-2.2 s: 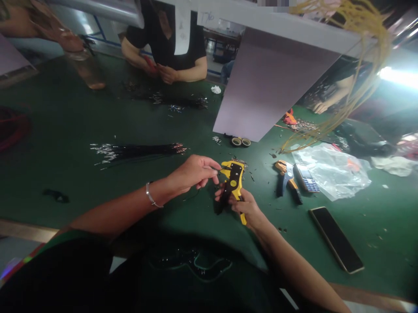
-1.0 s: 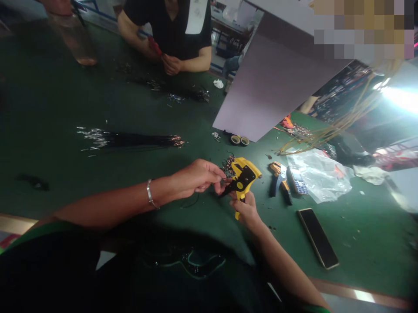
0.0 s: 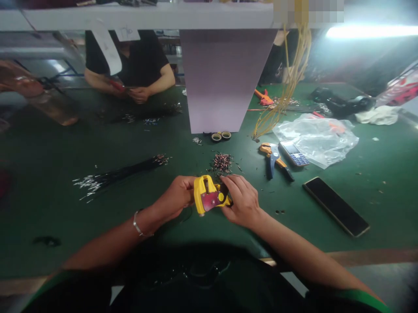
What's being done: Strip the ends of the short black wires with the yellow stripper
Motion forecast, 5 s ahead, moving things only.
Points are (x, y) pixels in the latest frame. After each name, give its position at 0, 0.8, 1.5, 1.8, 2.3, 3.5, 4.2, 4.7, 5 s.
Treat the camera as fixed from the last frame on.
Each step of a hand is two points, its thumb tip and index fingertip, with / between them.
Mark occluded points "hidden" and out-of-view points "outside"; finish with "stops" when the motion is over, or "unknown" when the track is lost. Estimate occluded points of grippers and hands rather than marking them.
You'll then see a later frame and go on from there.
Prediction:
yellow wire stripper: (213, 197) (214, 194) (216, 194) (214, 192) (225, 178) (226, 179) (211, 188) (210, 192) (209, 193)
short black wire: (191, 210) (191, 210) (192, 211) (190, 209) (198, 185) (186, 186) (192, 191) (197, 196) (197, 196)
left hand: (210, 192)/(204, 197) (214, 196)/(208, 200) (206, 200)/(205, 203) (205, 197)/(207, 201) (207, 188)/(206, 191) (200, 190)/(200, 195) (197, 178)/(197, 198) (200, 187)/(198, 205) (201, 186)/(198, 204)
right hand: (224, 199)/(219, 177) (222, 199)/(219, 188) (222, 200)/(221, 196) (222, 199)/(222, 197) (217, 192)/(223, 193) (215, 196)/(221, 198) (213, 202)/(216, 201) (218, 204)/(218, 202) (218, 206)/(219, 204)

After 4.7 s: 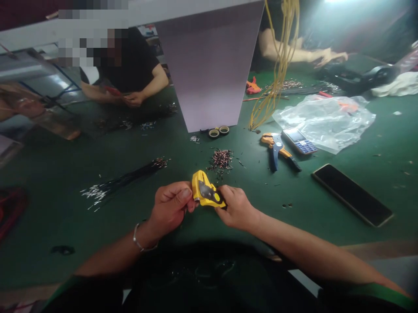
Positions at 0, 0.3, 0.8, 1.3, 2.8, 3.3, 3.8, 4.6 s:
yellow wire stripper: (209, 192) (208, 193) (208, 194) (211, 182) (224, 177) (224, 178) stops
short black wire: (189, 200) (189, 200) (188, 201) (180, 199) (178, 178) (172, 179) (169, 180) (178, 190)
left hand: (191, 191)/(191, 209) (192, 190)/(192, 208) (194, 193)/(193, 209) (189, 177)/(189, 193) (179, 167)/(183, 173) (173, 162)/(175, 168) (171, 158)/(172, 166) (187, 172)/(187, 183)
right hand: (218, 204)/(218, 202) (218, 206)/(219, 204) (217, 207)/(219, 205) (218, 199)/(223, 198) (221, 201)/(213, 189) (221, 203)/(212, 191) (226, 209)/(211, 199) (216, 204)/(212, 191)

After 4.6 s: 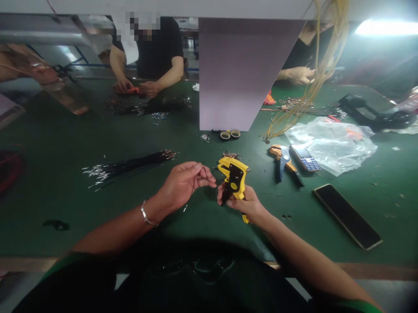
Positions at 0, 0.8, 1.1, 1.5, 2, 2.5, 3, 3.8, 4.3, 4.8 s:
short black wire: (195, 183) (194, 189) (194, 189) (194, 189) (195, 187) (196, 183) (197, 181) (195, 180) (186, 171) (189, 174)
left hand: (206, 166)/(205, 177) (208, 170)/(208, 182) (208, 170)/(208, 182) (208, 170)/(208, 182) (208, 170)/(209, 182) (208, 167)/(207, 178) (209, 167)/(207, 177) (208, 165)/(209, 175) (194, 153)/(195, 163) (197, 157)/(195, 165)
right hand: (225, 202)/(221, 189) (225, 200)/(224, 194) (225, 200)/(225, 196) (224, 199)/(226, 196) (224, 199)/(227, 197) (223, 197)/(228, 197) (221, 194)/(227, 196) (220, 192)/(228, 198) (227, 202)/(223, 196) (228, 211)/(219, 204)

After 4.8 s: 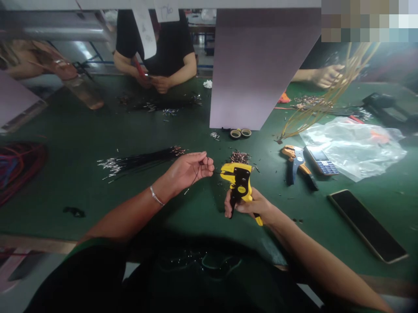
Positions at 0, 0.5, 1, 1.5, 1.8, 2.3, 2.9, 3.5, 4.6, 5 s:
yellow wire stripper: (240, 186) (241, 188) (244, 184) (241, 187) (240, 189) (240, 191) (239, 193) (233, 196) (228, 200) (227, 199)
short black wire: (199, 170) (199, 171) (200, 171) (200, 171) (200, 172) (199, 173) (199, 173) (196, 173) (194, 179) (194, 179)
left hand: (208, 154)/(205, 161) (208, 154)/(205, 161) (208, 155)/(207, 163) (208, 155)/(206, 162) (209, 156)/(207, 163) (209, 157)/(208, 164) (209, 157)/(209, 163) (208, 155)/(205, 163) (212, 161)/(204, 172) (212, 162)/(204, 172)
right hand: (238, 210)/(228, 202) (240, 214)/(228, 206) (242, 210)/(230, 201) (240, 214)/(228, 206) (239, 216)/(227, 207) (238, 217)/(229, 209) (235, 218)/(231, 213) (228, 220)/(229, 216) (229, 221)/(228, 215) (233, 220)/(228, 214)

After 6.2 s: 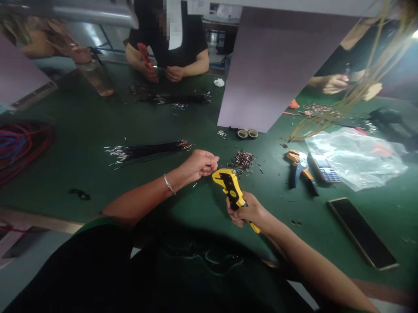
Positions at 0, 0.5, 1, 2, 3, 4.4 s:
yellow wire stripper: (232, 191) (232, 192) (235, 185) (236, 190) (249, 181) (254, 177)
short black wire: (203, 171) (205, 171) (205, 169) (204, 172) (197, 166) (215, 159)
left hand: (225, 159)/(216, 167) (225, 158)/(214, 164) (222, 155)/(214, 162) (224, 157)/(214, 164) (216, 146)/(209, 156) (218, 156)/(214, 164)
right hand: (238, 219)/(235, 211) (234, 215)/(233, 209) (235, 207)/(235, 201) (239, 219)/(234, 207) (246, 205)/(241, 192) (246, 197)/(244, 184)

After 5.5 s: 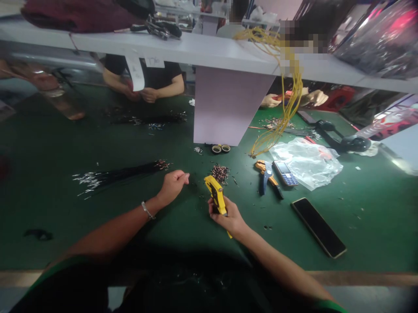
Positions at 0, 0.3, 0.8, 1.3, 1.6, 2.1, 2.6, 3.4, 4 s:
yellow wire stripper: (217, 197) (217, 196) (217, 195) (221, 195) (224, 195) (231, 194) (231, 192) (213, 187) (208, 197)
short black wire: (187, 178) (186, 179) (186, 178) (186, 179) (182, 180) (175, 190) (175, 189) (193, 186) (180, 179)
left hand: (188, 175)/(187, 183) (189, 175)/(187, 183) (187, 174)/(186, 182) (187, 174)/(187, 183) (184, 174)/(183, 183) (185, 171)/(181, 181) (186, 171)/(182, 179) (193, 184)/(191, 195) (179, 171)/(180, 183)
right hand: (212, 217)/(210, 205) (213, 217)/(211, 206) (213, 217)/(209, 204) (216, 215)/(212, 203) (217, 215)/(213, 202) (223, 213)/(218, 202) (224, 211)/(219, 201) (205, 206)/(201, 196) (204, 222)/(196, 208)

